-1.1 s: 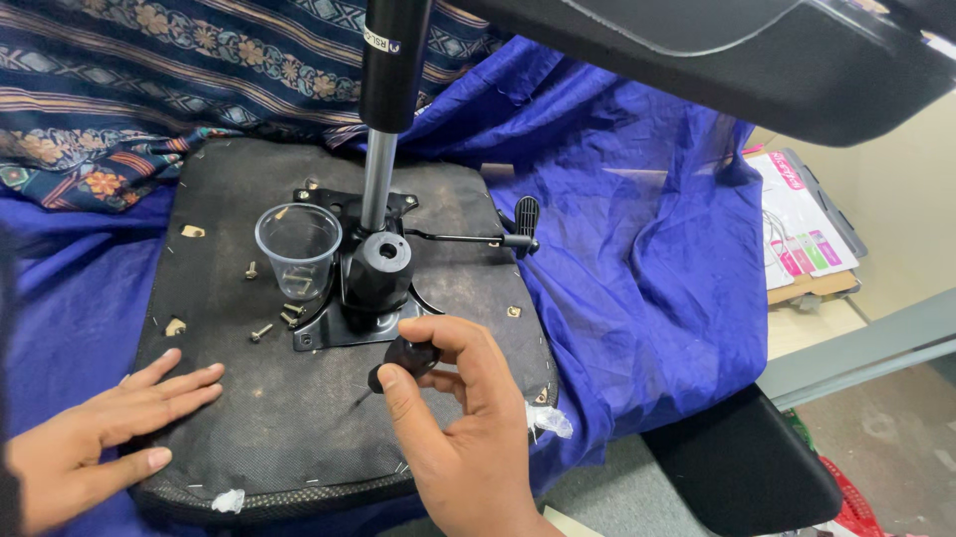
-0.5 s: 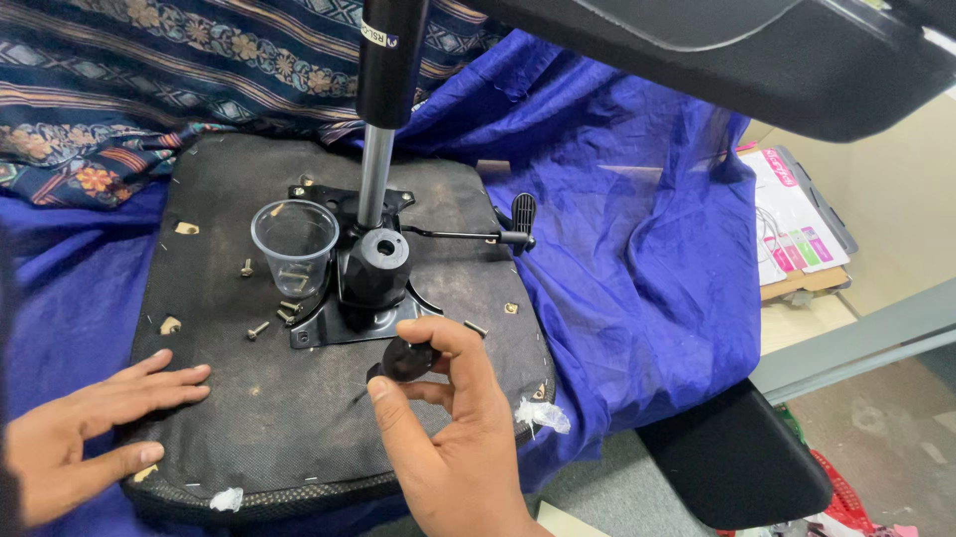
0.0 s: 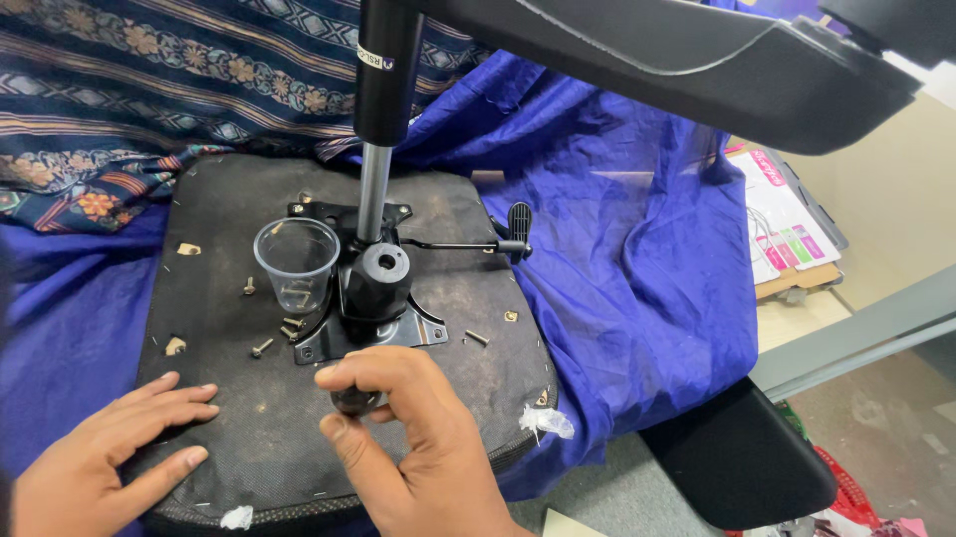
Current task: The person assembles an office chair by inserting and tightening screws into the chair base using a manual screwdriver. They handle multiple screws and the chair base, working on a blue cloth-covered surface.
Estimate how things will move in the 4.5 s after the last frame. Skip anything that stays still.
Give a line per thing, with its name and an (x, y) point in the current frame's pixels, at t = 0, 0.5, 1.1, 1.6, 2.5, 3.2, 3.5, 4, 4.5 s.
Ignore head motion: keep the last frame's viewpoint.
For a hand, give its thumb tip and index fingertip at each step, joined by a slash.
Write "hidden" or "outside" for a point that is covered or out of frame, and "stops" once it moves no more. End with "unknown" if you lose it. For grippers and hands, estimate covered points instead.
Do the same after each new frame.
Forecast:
black-handled screwdriver: (353, 400) (412, 365) (554, 273) (548, 273) stops
left hand: (196, 460)/(210, 412) (265, 392)/(240, 374) (273, 363)/(216, 317) (271, 359)/(218, 308) (272, 358)/(225, 311) (275, 362)/(231, 313) stops
right hand: (332, 428)/(331, 382) (405, 372)/(426, 320) (555, 266)/(587, 230) (550, 268)/(576, 236) (552, 254)/(570, 232) (557, 249)/(564, 225) (551, 251)/(562, 225) (552, 253)/(564, 230) (559, 253)/(562, 221)

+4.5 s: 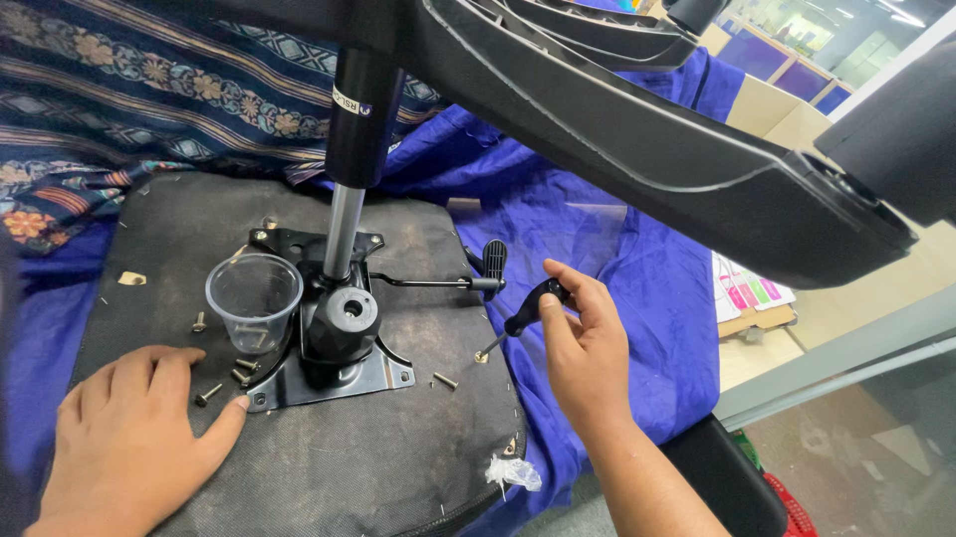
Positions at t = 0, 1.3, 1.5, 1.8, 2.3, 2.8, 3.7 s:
right hand: (543, 298)/(547, 265) (565, 314)/(564, 270) (540, 298)/(550, 267) (548, 295)/(550, 262) (543, 302)/(548, 271) (542, 315)/(547, 278) (520, 307)/(541, 284)

